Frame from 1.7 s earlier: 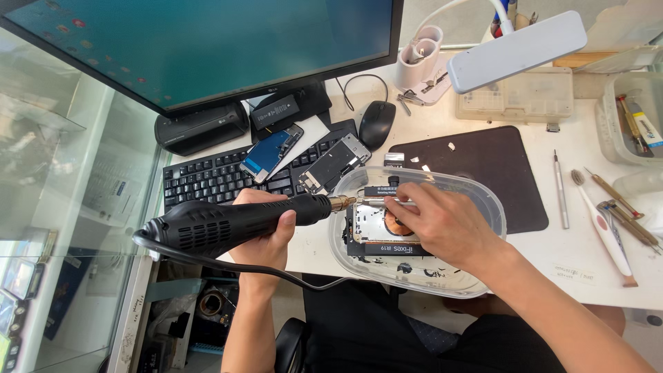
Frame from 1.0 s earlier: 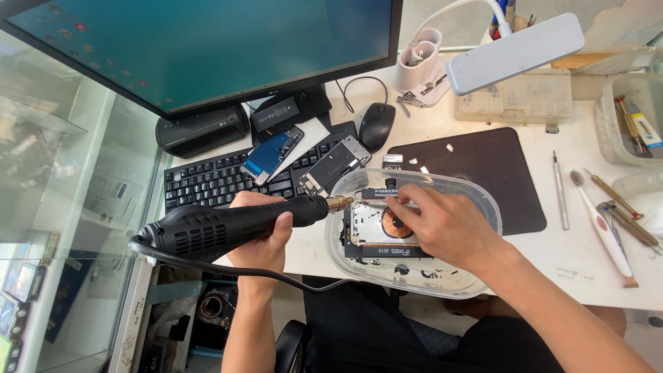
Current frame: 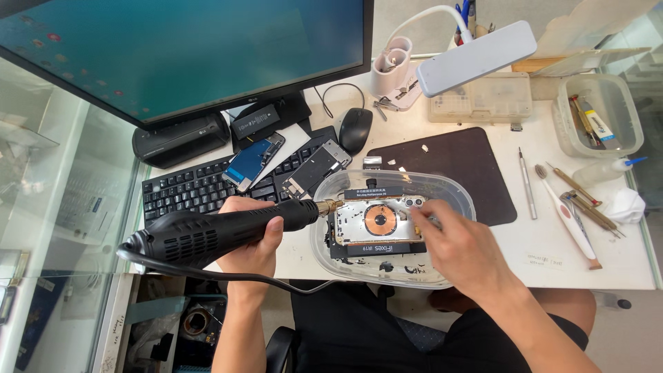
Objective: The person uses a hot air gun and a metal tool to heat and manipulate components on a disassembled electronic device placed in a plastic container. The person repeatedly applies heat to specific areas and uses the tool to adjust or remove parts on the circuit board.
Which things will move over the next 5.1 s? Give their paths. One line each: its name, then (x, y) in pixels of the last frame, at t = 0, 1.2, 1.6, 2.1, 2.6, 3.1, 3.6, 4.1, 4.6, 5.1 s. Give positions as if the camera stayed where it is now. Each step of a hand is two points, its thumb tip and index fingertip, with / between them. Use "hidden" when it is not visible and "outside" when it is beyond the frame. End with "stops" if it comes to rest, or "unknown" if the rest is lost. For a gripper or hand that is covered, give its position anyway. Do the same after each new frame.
black hot air gun: (229, 228) (231, 240) (246, 240) (247, 239) (249, 241) stops
slim metal scraper tool: (424, 220) (434, 238) (436, 244) (435, 244) (451, 247) (451, 243) (456, 229) (448, 224) (450, 212) (447, 232)
left hand: (285, 215)/(270, 208) (296, 224)/(277, 213) (311, 229)/(292, 215) (310, 229)/(292, 215) (313, 231)/(293, 216) stops
right hand: (432, 229)/(416, 210) (448, 256)/(436, 233) (444, 261)/(435, 238) (435, 262)/(431, 237) (452, 259)/(449, 239) (447, 254)/(441, 232) (466, 243)/(455, 225) (453, 237)/(444, 217) (463, 229)/(451, 209) (440, 241)/(439, 230)

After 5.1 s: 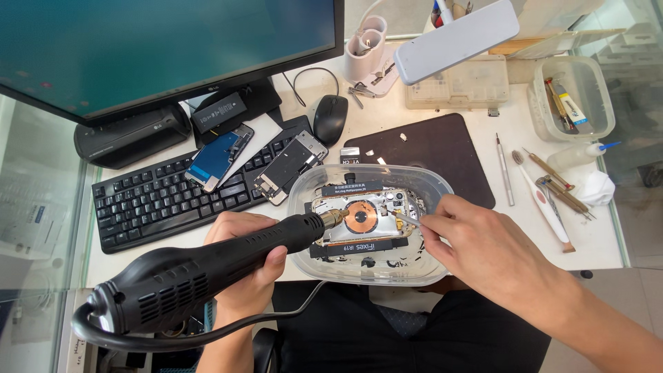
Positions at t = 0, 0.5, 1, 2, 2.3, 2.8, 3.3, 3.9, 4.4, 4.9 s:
black hot air gun: (218, 266) (217, 267) (223, 264) (225, 264) (223, 263) (234, 263) (255, 253) stops
slim metal scraper tool: (429, 227) (423, 236) (414, 244) (404, 246) (404, 245) (404, 246) (402, 251) (399, 253) (401, 253) (404, 249)
left hand: (293, 243)/(268, 230) (296, 247)/(271, 232) (299, 245)/(274, 231) (299, 245)/(276, 228) (298, 245)/(275, 227) (309, 248)/(283, 229) (326, 245)/(301, 224) (322, 240)/(298, 220) stops
right hand: (423, 237)/(421, 224) (425, 241)/(423, 230) (416, 251)/(414, 236) (401, 255)/(406, 238) (403, 256)/(407, 240) (403, 256)/(406, 240) (399, 265)/(403, 246) (394, 264)/(402, 246) (396, 264)/(403, 246) (400, 259)/(407, 240)

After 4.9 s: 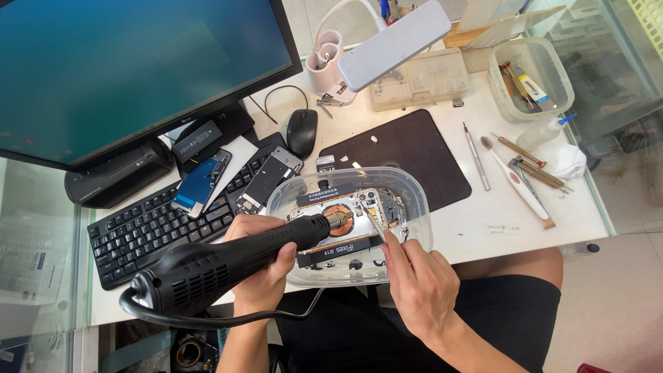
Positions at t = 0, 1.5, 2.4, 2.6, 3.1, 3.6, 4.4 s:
slim metal scraper tool: (386, 239) (383, 224) (388, 231) (418, 209) (401, 168) (393, 167) (393, 170)
right hand: (384, 250)/(388, 231) (380, 227)/(395, 232) (390, 238)/(388, 224) (409, 215)/(411, 207) (399, 165)/(411, 126) (388, 163)/(395, 127) (388, 164)/(396, 129)

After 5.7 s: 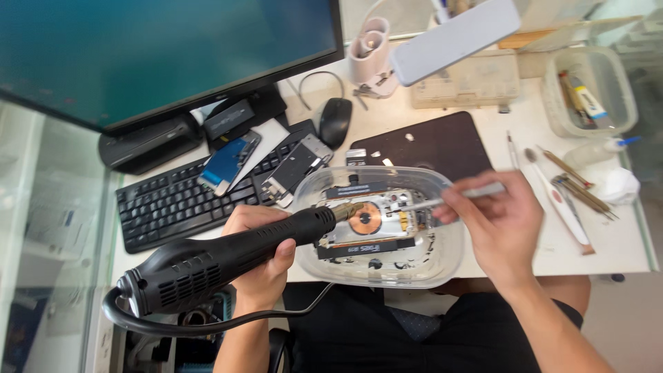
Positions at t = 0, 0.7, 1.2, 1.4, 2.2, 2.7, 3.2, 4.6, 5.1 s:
black hot air gun: (236, 254) (215, 277) (224, 273) (224, 270) (228, 269) (226, 268) (226, 269) (213, 281) (212, 282)
slim metal scraper tool: (456, 197) (394, 226) (396, 226) (396, 226) (395, 227) (396, 227) (395, 227) (390, 228) (389, 229)
left hand: (301, 237)/(280, 220) (268, 258)/(259, 237) (264, 264)/(257, 240) (263, 265)/(253, 243) (260, 265)/(251, 244) (259, 264)/(250, 245) (260, 266)/(250, 245) (282, 262)/(265, 244) (282, 263)/(265, 243)
right hand: (453, 195)/(470, 182) (400, 236)/(395, 220) (412, 228)/(404, 215) (413, 229)/(404, 215) (414, 229)/(404, 217) (415, 226)/(404, 216) (416, 226)/(404, 216) (408, 229)/(394, 220) (400, 232)/(394, 221)

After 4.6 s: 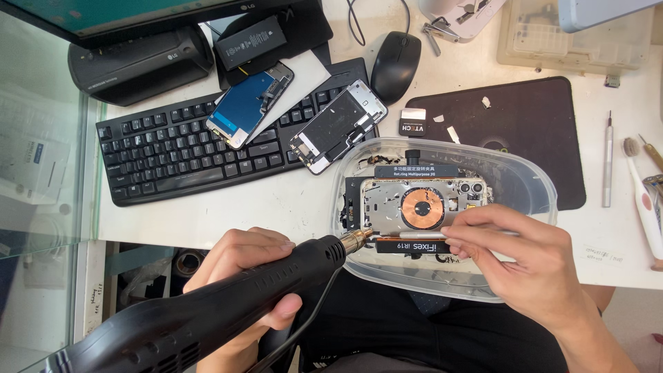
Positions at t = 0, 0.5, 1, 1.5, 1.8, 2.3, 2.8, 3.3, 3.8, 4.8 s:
black hot air gun: (215, 309) (214, 311) (210, 311) (209, 311) (206, 311) stops
slim metal scraper tool: (439, 235) (436, 235) (442, 242) (436, 237) (436, 239) (432, 238) (433, 240) (433, 239) (430, 233) (426, 234)
left hand: (310, 290)/(284, 252) (310, 292)/(284, 251) (309, 291)/(281, 251) (307, 293)/(279, 250) (299, 293)/(273, 252) stops
right hand: (461, 239)/(447, 227) (451, 241)/(444, 226) (450, 247)/(440, 235) (444, 243)/(438, 231) (445, 244)/(439, 230) (444, 249)/(429, 229) (451, 247)/(439, 230) (447, 248)/(435, 229) (440, 238)/(430, 222) (438, 246)/(423, 222)

